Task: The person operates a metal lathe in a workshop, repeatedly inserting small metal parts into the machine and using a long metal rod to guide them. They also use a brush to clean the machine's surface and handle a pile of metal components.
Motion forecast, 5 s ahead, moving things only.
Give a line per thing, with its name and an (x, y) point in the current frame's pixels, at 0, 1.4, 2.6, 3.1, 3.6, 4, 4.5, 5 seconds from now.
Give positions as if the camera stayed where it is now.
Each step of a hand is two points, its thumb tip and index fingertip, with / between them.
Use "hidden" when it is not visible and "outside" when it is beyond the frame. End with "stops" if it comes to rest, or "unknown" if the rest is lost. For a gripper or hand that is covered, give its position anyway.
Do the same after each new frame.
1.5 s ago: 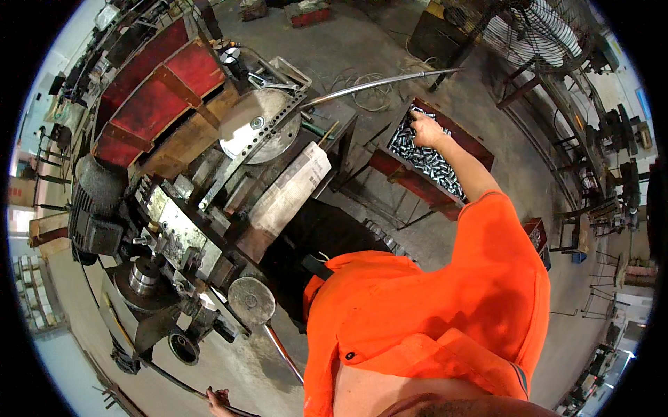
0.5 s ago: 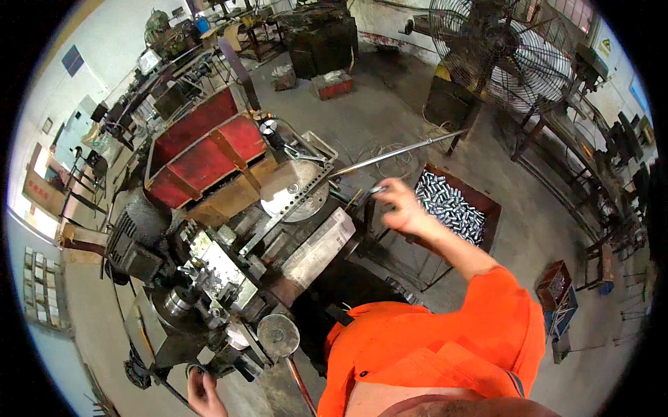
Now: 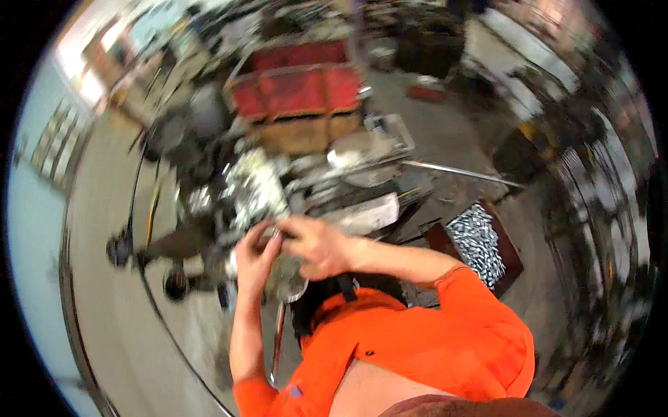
long curved metal clamping lever: (173, 340) (173, 340) (148, 350) (157, 345) stops
steel feed lever on large disc: (459, 172) (459, 172) (459, 172) (464, 171) (459, 194) (441, 226) (441, 224) (457, 164)
metal lathe tool carriage: (257, 191) (257, 191) (257, 191) (257, 191) (261, 202) (258, 202) (256, 204) (261, 199)
small steel cylindrical part: (273, 231) hidden (222, 195) stops
left hand: (277, 238)/(272, 224) (171, 358)/(164, 351) (156, 353)/(151, 350) (218, 307)/(216, 301) (260, 336)/(253, 324) (288, 334)/(287, 327) (285, 339)/(286, 330) (295, 338)/(296, 330)
right hand: (303, 267)/(284, 247) (236, 202)/(236, 195) (244, 201)/(227, 191) (433, 170)/(427, 156) (469, 206)/(472, 196) (450, 250)/(452, 244) (451, 245)/(456, 236) (456, 172)/(462, 153)

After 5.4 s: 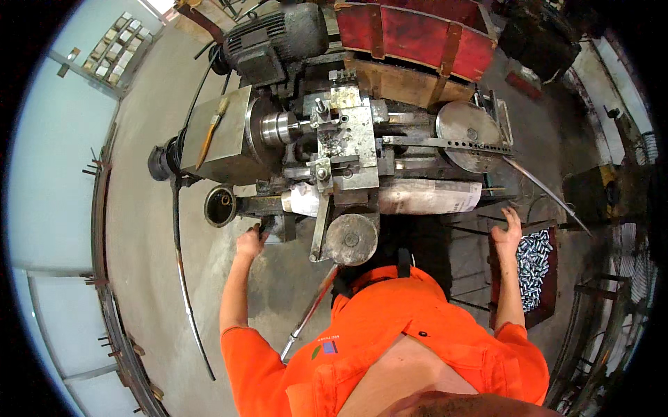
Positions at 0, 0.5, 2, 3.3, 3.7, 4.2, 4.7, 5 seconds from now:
long curved metal clamping lever: (179, 266) (179, 266) (202, 268) (204, 250) (207, 246) (204, 272) stops
small steel cylindrical part: hidden hidden hidden hidden hidden (539, 239) (401, 188) (374, 187)
left hand: (267, 232)/(258, 226) (277, 233)/(265, 233) (222, 276)/(216, 285) (200, 258)/(204, 256) (201, 252)/(203, 250) (203, 256)/(192, 249) (391, 192)/(403, 208) (368, 194)/(367, 200)
right hand: (499, 227)/(505, 210) (485, 188)/(483, 172) (315, 136)/(312, 128) (532, 244)/(531, 245) (526, 242)/(527, 241) (538, 249)/(538, 238) (426, 225)/(404, 209) (388, 224)/(370, 205)

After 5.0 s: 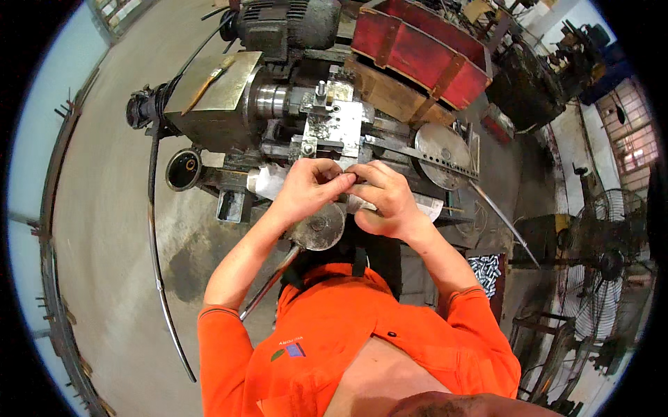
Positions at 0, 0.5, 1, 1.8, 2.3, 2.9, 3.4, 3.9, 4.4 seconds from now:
long curved metal clamping lever: (153, 240) (153, 240) (153, 231) (119, 212) (137, 225) stops
steel feed lever on large disc: (505, 219) (505, 219) (505, 219) (505, 219) (510, 224) (483, 248) (460, 252) (480, 252) (502, 216)
steel cross-slide lever on small disc: (267, 286) (267, 286) (267, 286) (267, 286) (267, 286) (267, 286) (260, 291) (256, 290) (255, 300)
small black switch handle: (230, 205) (230, 205) (230, 205) (230, 205) (217, 196) (228, 202) stops
small steel cylindrical part: (349, 177) hidden hidden (301, 104) stops
left hand: (349, 178)/(344, 185) (159, 182)/(160, 171) (167, 260)/(161, 266) (122, 225)/(119, 219) (214, 210)/(218, 203) (257, 271)/(257, 255) (280, 282)/(286, 274) (272, 283)/(280, 275) (243, 229)/(240, 224)
right hand: (362, 210)/(350, 188) (309, 123)/(312, 113) (300, 120)/(300, 112) (319, 125)/(310, 108) (483, 195)/(482, 184) (482, 260)/(487, 256) (455, 277)/(460, 271) (479, 262)/(488, 255) (483, 227)/(503, 213)

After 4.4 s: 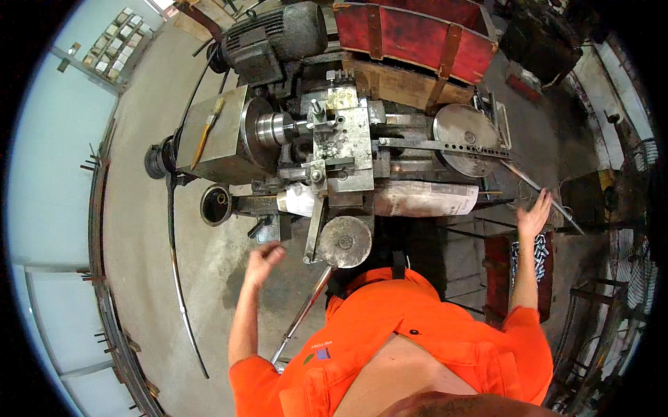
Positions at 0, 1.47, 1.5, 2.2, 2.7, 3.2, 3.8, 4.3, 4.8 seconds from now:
long curved metal clamping lever: (175, 267) (182, 259) (182, 262) (192, 270) stops
small black switch handle: (257, 227) (257, 227) (257, 227) (257, 227) (269, 225) (282, 235) (267, 230) stops
small steel cylindrical part: (299, 127) (287, 121) (287, 123) (390, 10) hidden hidden hidden hidden hidden
small steel cylindrical part: hidden hidden hidden hidden hidden hidden hidden (552, 235) (526, 238)
left hand: (281, 251)/(279, 245) (191, 267)/(189, 275) (194, 268)/(192, 277) (217, 267)/(201, 262) (288, 241)/(272, 218) (289, 255)/(282, 241) (295, 278)/(291, 279) (278, 275)/(279, 272) (277, 279)/(277, 274)
right hand: (525, 207)/(543, 188) (305, 138)/(305, 132) (305, 138)/(305, 131) (403, 33)/(392, 11) (483, 118)/(473, 95) (504, 143)/(494, 119) (522, 175)/(517, 156) (549, 241)/(552, 233) (522, 239)/(524, 234)

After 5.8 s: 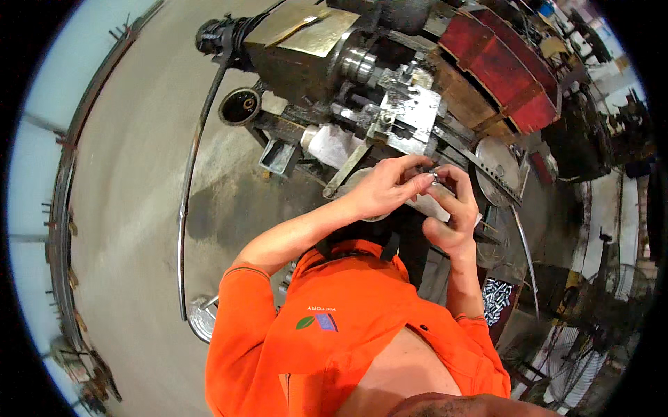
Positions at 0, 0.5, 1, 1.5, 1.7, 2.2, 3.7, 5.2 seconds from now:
long curved metal clamping lever: (190, 167) (190, 167) (190, 167) (191, 159) (190, 161) (157, 153) hidden (155, 125)
small steel cylindrical part: (433, 177) (404, 182) (379, 114) (375, 71) (374, 71) (382, 76) hidden hidden
left hand: (428, 181)/(429, 169) (401, 186)/(413, 154) (302, 139)/(309, 102) (184, 189)/(179, 180) (195, 198)/(185, 193) (144, 185)/(143, 181) (166, 164)/(159, 167) (164, 188)/(155, 190)
right hand: (433, 218)/(429, 189) (418, 212)/(409, 192) (393, 136)/(381, 122) (379, 92)/(381, 86) (377, 92)/(377, 83) (382, 96)/(378, 86) (520, 128)/(520, 126) (550, 84)/(547, 84)

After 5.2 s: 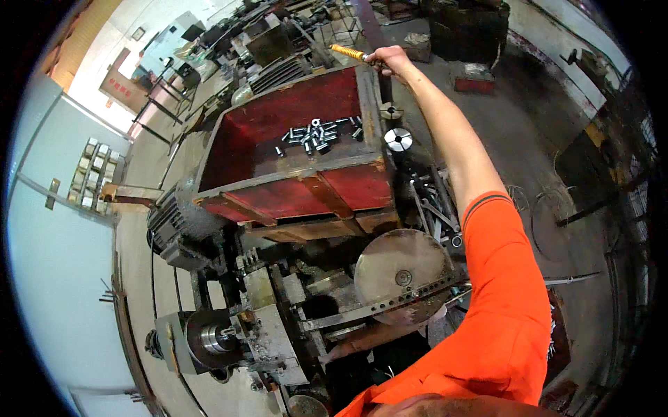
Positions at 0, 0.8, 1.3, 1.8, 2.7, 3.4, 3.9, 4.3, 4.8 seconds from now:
long curved metal clamping lever: (190, 396) (213, 410) outside stops
yellow-handled screwdriver: (350, 52) (472, 105) (263, 402) (264, 389) (246, 382) (251, 387) (250, 374) (250, 373) (253, 369)
right hand: (368, 55)/(367, 60) (504, 164)/(477, 150) (279, 403)/(278, 390) (269, 389)/(269, 379) (254, 383)/(255, 372) (258, 387)/(258, 377) (257, 377)/(257, 366) (257, 375)/(258, 364) (261, 369)/(259, 359)

